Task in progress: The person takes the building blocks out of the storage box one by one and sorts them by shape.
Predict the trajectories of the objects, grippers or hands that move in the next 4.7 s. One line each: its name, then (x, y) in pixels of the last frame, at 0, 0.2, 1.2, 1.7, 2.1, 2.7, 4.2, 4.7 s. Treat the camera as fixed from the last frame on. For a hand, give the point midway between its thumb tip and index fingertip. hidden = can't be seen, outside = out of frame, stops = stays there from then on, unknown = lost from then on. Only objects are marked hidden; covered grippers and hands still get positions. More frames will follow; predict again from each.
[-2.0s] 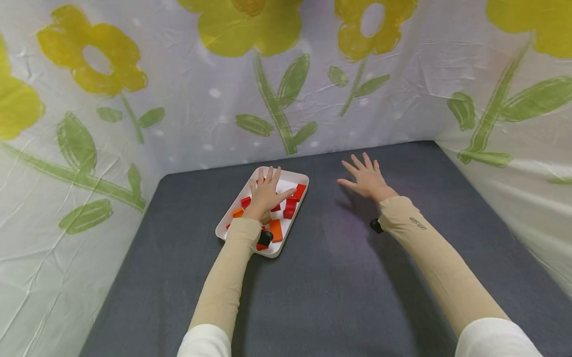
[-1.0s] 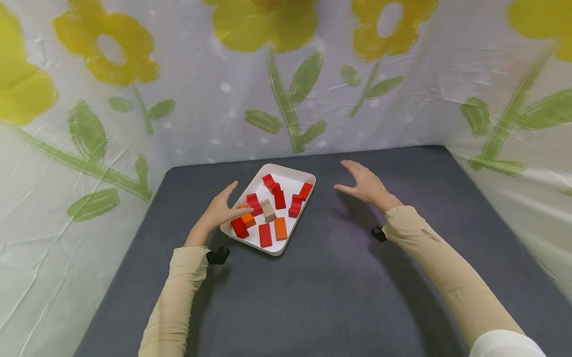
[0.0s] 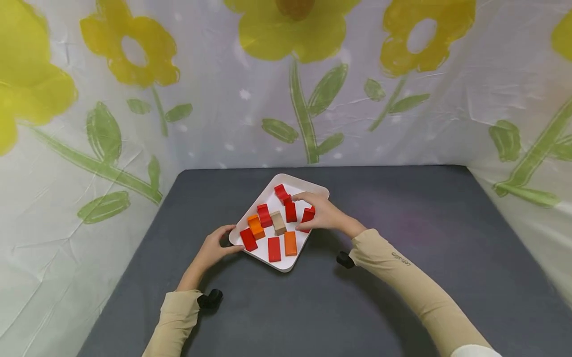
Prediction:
natural wood arch block: (278, 223) (278, 223) (279, 226) (285, 214) (308, 202) (337, 205) (342, 212) (340, 213)
right hand: (288, 212) (282, 214) (272, 226) (279, 214) (300, 202) (327, 204) (331, 206) (305, 196)

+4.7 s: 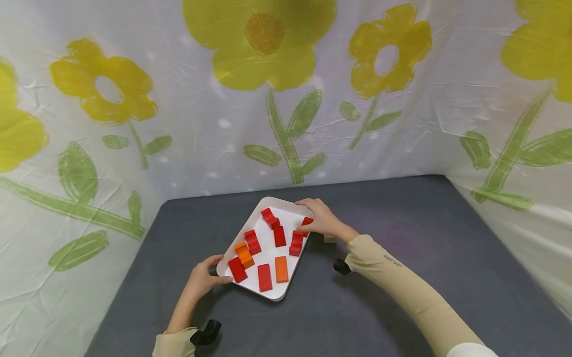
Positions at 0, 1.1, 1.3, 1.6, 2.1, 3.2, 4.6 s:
red arch block: (253, 241) (253, 241) (251, 243) (252, 244) (254, 239) (255, 228) (339, 225)
right hand: (291, 216) (239, 253) (240, 254) (242, 249) (248, 239) (251, 226) (335, 224)

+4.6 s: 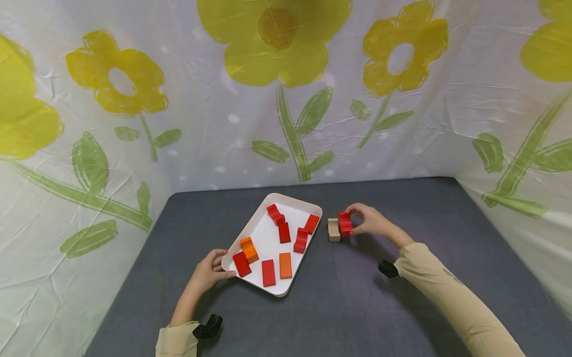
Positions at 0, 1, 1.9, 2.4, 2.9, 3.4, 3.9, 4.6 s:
orange arch block: (249, 250) (249, 250) (249, 250) (249, 250) (249, 250) (249, 251) (251, 253) (274, 233)
right hand: (341, 223) (341, 230) (303, 205) (255, 218) (245, 241) (246, 250) (247, 252) (271, 232)

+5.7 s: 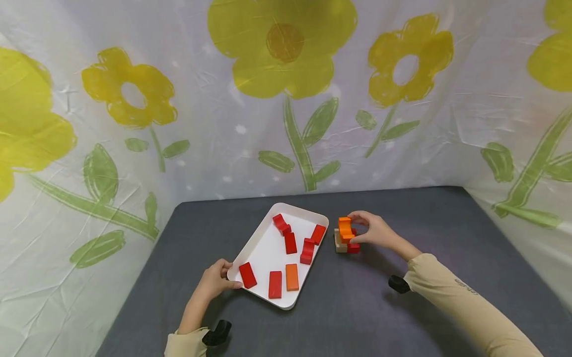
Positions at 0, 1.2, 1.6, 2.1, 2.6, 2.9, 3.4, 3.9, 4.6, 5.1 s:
orange arch block: (345, 229) (364, 239) stops
red arch block: (307, 251) (307, 251) (307, 251) (307, 251) (307, 251) (307, 251) (307, 251) (306, 251) (309, 238) (342, 229)
right hand: (341, 229) (361, 239) (359, 238) (358, 236) (343, 223) (324, 224) (301, 245) (299, 250) (302, 237) (337, 228)

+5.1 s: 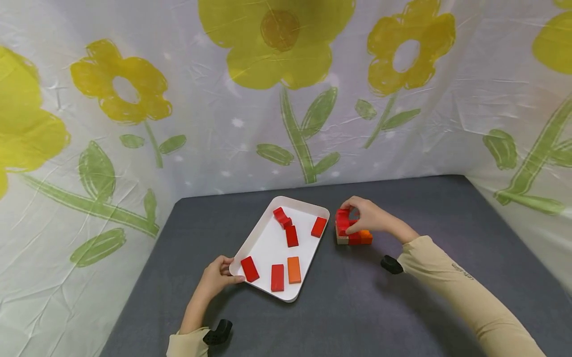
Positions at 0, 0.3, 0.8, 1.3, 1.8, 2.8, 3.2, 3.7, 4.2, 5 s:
red arch block: (343, 222) (366, 220) (380, 226) (376, 230) (373, 229) (368, 230) stops
right hand: (338, 221) (361, 220) (374, 226) (370, 228) (368, 229) (353, 216) (321, 206) (286, 208) (276, 215) (276, 212)

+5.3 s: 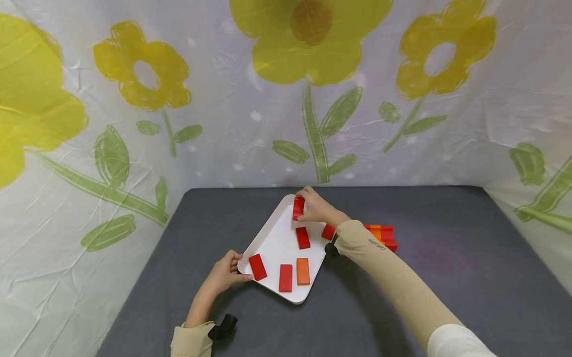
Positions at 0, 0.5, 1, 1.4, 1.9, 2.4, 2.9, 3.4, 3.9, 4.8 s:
red arch block: (299, 207) (314, 205) (339, 209) (365, 217) (391, 229) (404, 232) (402, 236) stops
right hand: (292, 206) (307, 204) (332, 208) (358, 217) (384, 229) (397, 231) (394, 236) (393, 235) (390, 214) (317, 218)

